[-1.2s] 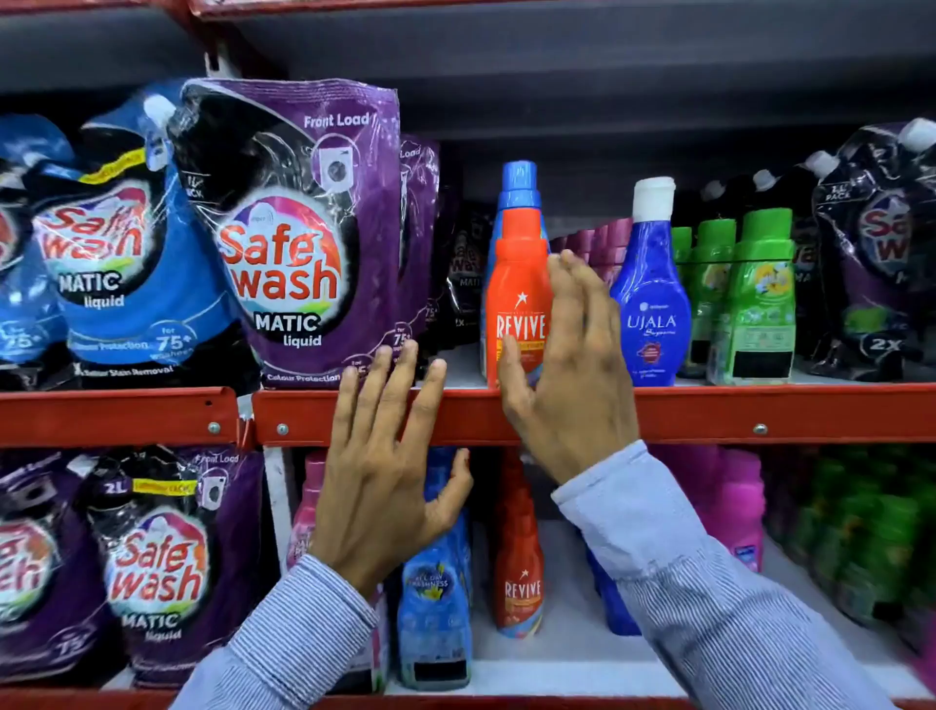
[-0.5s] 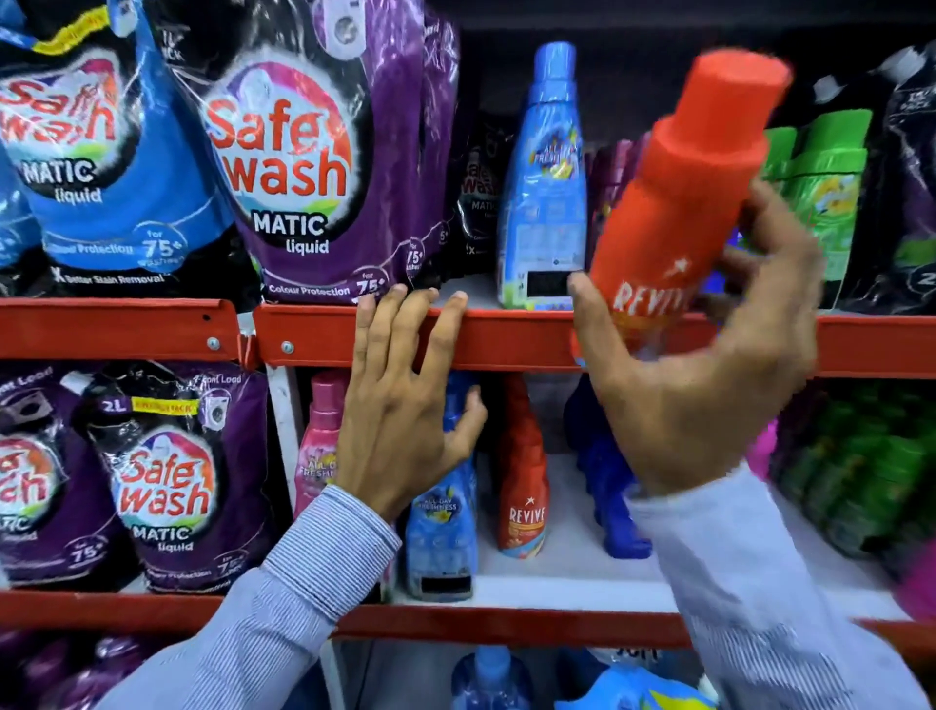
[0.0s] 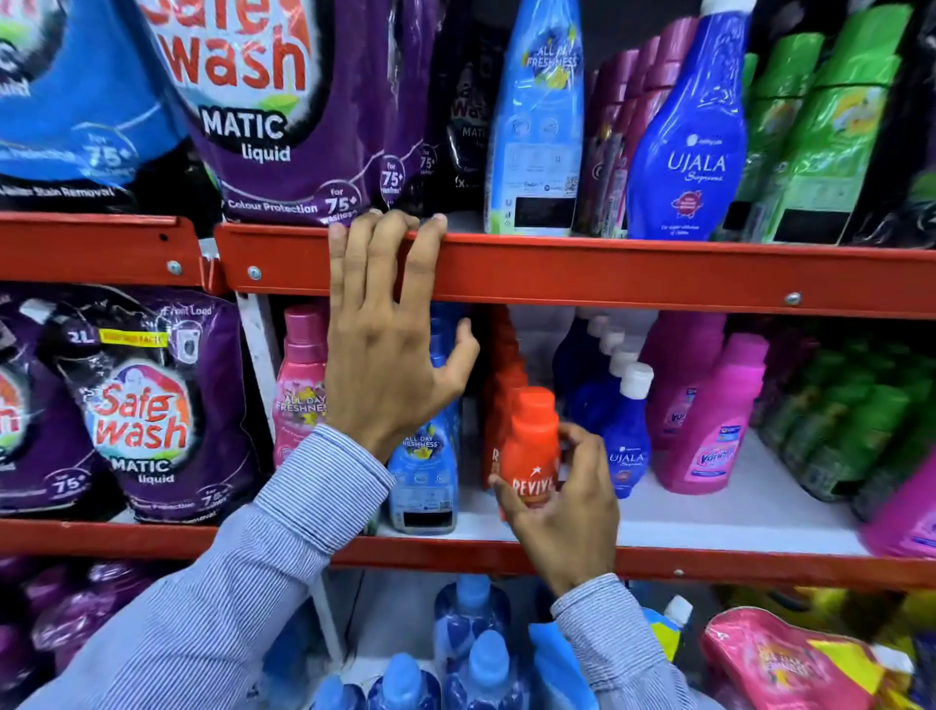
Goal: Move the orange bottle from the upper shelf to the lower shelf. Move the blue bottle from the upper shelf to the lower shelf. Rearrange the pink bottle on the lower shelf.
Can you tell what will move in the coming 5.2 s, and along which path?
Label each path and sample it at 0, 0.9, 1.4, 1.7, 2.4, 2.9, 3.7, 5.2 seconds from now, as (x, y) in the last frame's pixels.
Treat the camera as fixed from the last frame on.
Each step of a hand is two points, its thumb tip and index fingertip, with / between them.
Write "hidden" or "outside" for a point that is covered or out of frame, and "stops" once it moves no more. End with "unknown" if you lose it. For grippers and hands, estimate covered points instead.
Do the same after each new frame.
orange Revive bottle: (529, 454) (511, 482) stops
dark blue Ujala bottle with white cap: (690, 139) (690, 139) (690, 139) (686, 127) (762, 351) (635, 463) stops
pink Vanish bottle: (908, 515) (908, 515) (908, 515) (908, 515) (908, 515) (908, 515) (908, 515) (780, 448)
left hand: (456, 311)/(417, 217) (485, 313)/(448, 213) (577, 322)/(573, 214) (566, 327)/(574, 220) (582, 313)/(566, 225) (582, 313)/(565, 225) (706, 604)/(706, 525) (688, 628)/(692, 552)
right hand: (491, 481)/(552, 434) (565, 380)/(648, 305) (638, 167)/(798, 50) (629, 174)/(773, 52) (701, 396)/(829, 308) (598, 497)/(660, 440) (782, 527)/(819, 500) (699, 487)/(774, 478)

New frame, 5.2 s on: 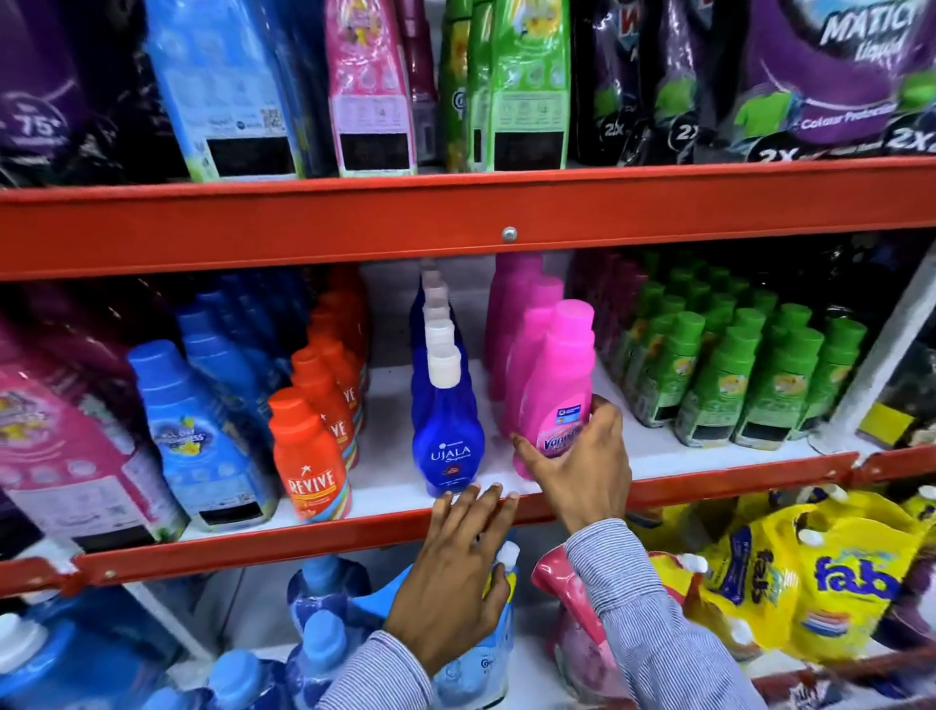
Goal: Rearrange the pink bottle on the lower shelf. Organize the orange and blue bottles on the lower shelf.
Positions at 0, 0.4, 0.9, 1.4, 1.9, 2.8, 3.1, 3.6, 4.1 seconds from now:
left hand: (503, 573)/(511, 500) (465, 568)/(470, 489) (289, 528)/(264, 489) (258, 501)/(294, 459) (272, 495)/(297, 452) (430, 469)/(419, 432) (427, 460)/(418, 430) (424, 464)/(420, 428) (539, 477)/(519, 431)
right hand: (514, 435)/(584, 415) (519, 432)/(594, 405) (361, 508)/(363, 459) (339, 505)/(344, 451) (329, 508)/(346, 447) (497, 430)/(464, 425) (505, 430)/(469, 422) (506, 436)/(474, 421) (633, 426)/(603, 416)

